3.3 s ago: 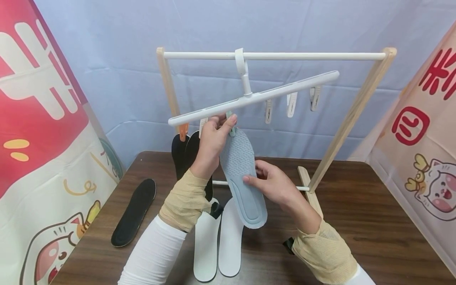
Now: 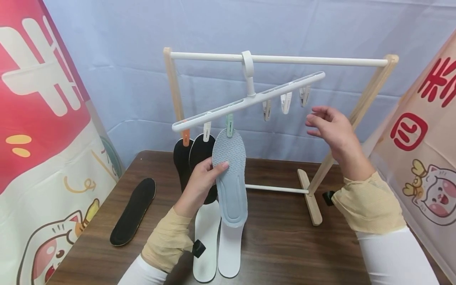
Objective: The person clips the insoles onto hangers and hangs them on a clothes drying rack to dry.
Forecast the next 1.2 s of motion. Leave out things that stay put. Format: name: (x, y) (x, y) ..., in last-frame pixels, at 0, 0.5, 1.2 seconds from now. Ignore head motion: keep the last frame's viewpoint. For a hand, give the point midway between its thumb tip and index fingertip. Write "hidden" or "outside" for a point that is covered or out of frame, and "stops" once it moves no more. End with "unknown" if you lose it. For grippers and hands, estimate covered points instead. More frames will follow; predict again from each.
right hand: (312, 114) (312, 100) (309, 90)

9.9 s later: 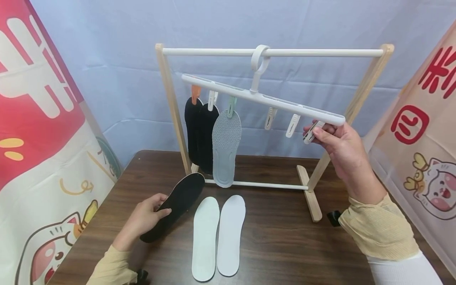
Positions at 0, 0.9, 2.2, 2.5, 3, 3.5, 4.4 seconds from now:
black insole: (175, 206) (191, 208) (209, 207) (211, 207) (215, 206) (219, 204) (231, 201)
left hand: (175, 205) (191, 207) (207, 207) (209, 207) (213, 207) (218, 205) (228, 203)

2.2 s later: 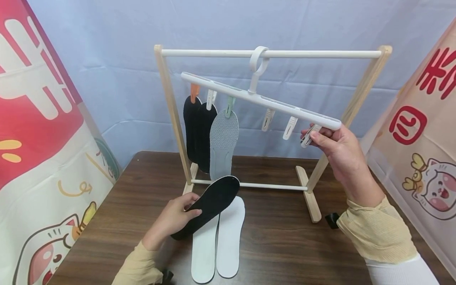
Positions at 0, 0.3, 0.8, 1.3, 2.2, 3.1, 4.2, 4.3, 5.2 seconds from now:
black insole: (208, 207) (210, 206) (214, 206) (218, 203) (230, 201) (239, 199) (249, 194) (250, 194) (255, 188)
left hand: (206, 207) (209, 207) (212, 207) (217, 205) (227, 203) (235, 200) (243, 195) (244, 195) (251, 191)

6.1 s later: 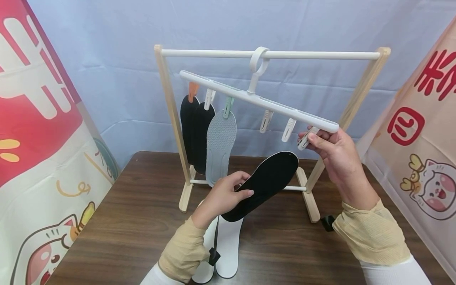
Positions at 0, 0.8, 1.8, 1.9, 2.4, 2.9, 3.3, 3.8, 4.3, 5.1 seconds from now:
black insole: (263, 184) (267, 183) (273, 181) (274, 181) (277, 180) (278, 180) (280, 180) (281, 181) (282, 181) (284, 184)
left hand: (257, 187) (262, 186) (268, 185) (268, 185) (271, 183) (272, 183) (273, 184) (275, 184) (277, 185) (279, 188)

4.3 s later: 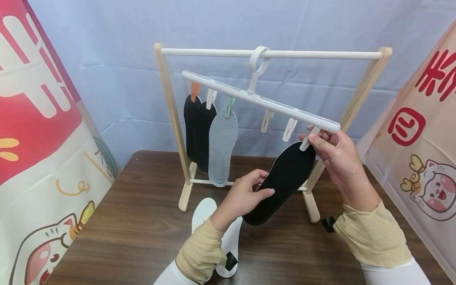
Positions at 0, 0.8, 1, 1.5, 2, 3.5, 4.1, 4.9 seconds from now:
black insole: (282, 181) (285, 184) (286, 184) (287, 183) (288, 182) (294, 180) stops
left hand: (277, 185) (279, 188) (279, 188) (280, 189) (276, 193) (258, 196) (248, 196) (239, 202)

